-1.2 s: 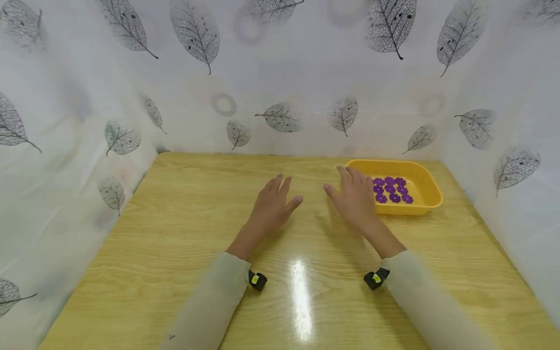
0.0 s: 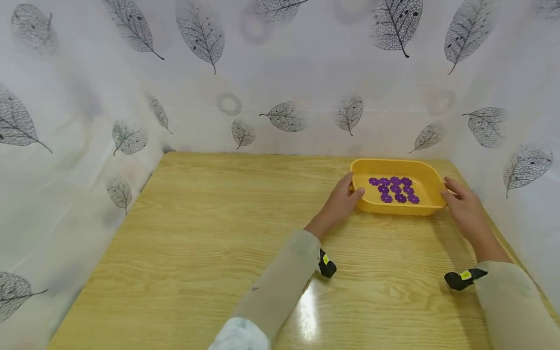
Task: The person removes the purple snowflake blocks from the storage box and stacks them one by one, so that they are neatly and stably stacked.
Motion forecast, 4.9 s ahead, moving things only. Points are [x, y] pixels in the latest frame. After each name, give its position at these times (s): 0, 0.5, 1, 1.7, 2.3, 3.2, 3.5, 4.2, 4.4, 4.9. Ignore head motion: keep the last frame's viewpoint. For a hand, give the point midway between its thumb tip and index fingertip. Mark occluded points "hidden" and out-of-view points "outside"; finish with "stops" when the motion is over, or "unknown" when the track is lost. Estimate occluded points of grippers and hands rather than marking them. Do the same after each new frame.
yellow plastic storage box: [398, 186] [397, 186] [383, 191] [355, 200] [333, 207] stops
purple snowflake block: [374, 181] [372, 182] [360, 185] [334, 194] [314, 201] stops
purple snowflake block: [386, 198] [385, 199] [371, 204] [345, 212] [324, 220] stops
purple snowflake block: [383, 189] [382, 190] [368, 194] [343, 202] [322, 209] stops
left hand: [361, 178] [356, 180] [344, 185] [313, 195] [287, 204] [284, 206] stops
right hand: [445, 182] [443, 187] [429, 192] [401, 200] [380, 207] [375, 205] [373, 206] [372, 204] [373, 203] [372, 199]

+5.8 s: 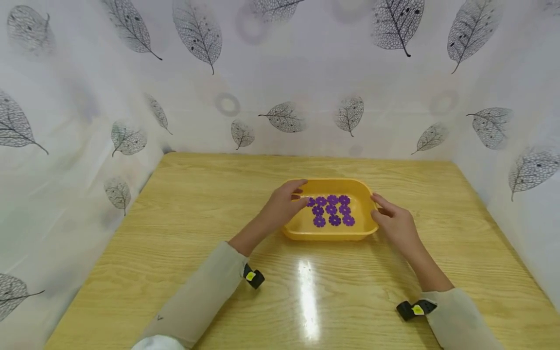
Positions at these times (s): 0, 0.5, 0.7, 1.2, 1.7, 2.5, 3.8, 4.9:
purple snowflake block: [311, 202] [311, 202] [311, 202] [313, 202] [312, 203] [313, 205] [321, 194] [268, 201]
left hand: [307, 190] [314, 192] [315, 195] [313, 197] [312, 201] [313, 207] [324, 196] [271, 203]

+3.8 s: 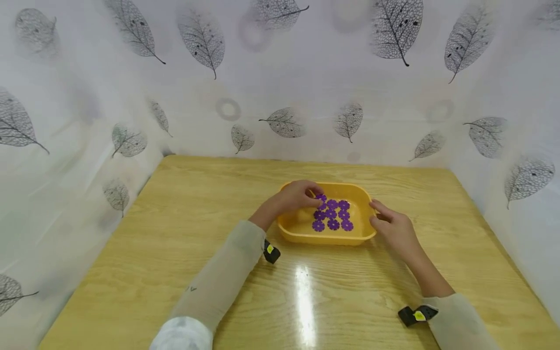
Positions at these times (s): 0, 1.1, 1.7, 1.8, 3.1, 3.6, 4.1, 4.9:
purple snowflake block: [320, 198] [267, 205] [239, 215] [239, 216] hidden hidden [238, 218] [238, 218]
left hand: [323, 201] [270, 207] [242, 216] [241, 216] [264, 199] [306, 206] [322, 216] [321, 227]

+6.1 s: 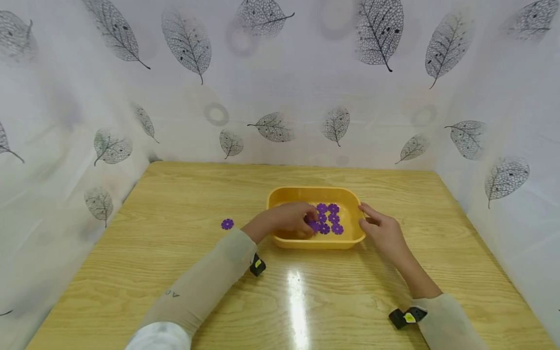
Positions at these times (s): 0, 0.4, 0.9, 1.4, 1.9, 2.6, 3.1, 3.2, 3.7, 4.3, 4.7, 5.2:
purple snowflake block: [313, 226] [315, 220] [299, 206] [265, 199] [245, 207] [225, 220] stops
left hand: [315, 231] [318, 223] [300, 208] [267, 202] [245, 209] [226, 221] [227, 224] [227, 224] [227, 224] [227, 223] [233, 206] [265, 194]

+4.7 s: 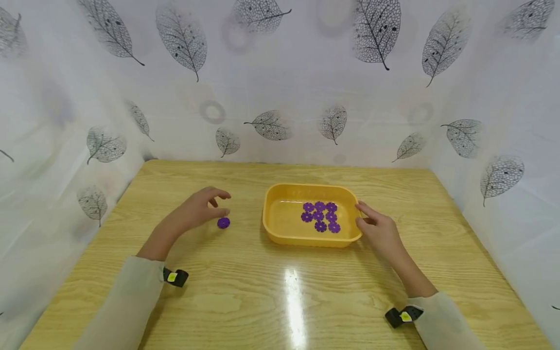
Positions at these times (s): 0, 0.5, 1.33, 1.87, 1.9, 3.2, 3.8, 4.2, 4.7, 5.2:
purple snowflake block: [306, 217] [306, 217] [306, 217] [306, 217] [306, 217] [309, 217] [315, 213] [316, 209] [305, 199] [281, 197]
left hand: [229, 205] [262, 193] [305, 202] [311, 218] [311, 218] [312, 220] [316, 216] [317, 212] [308, 203] [283, 201]

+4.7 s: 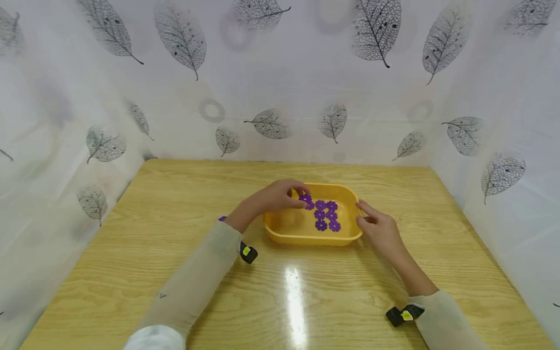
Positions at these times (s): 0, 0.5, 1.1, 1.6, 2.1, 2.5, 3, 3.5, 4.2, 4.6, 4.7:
purple snowflake block: [305, 197] [281, 196] [242, 203] [223, 215] [223, 219] stops
left hand: [308, 201] [283, 200] [245, 206] [224, 216] [224, 221] [225, 222] [225, 220] [239, 197] [293, 200] [317, 211] [320, 213]

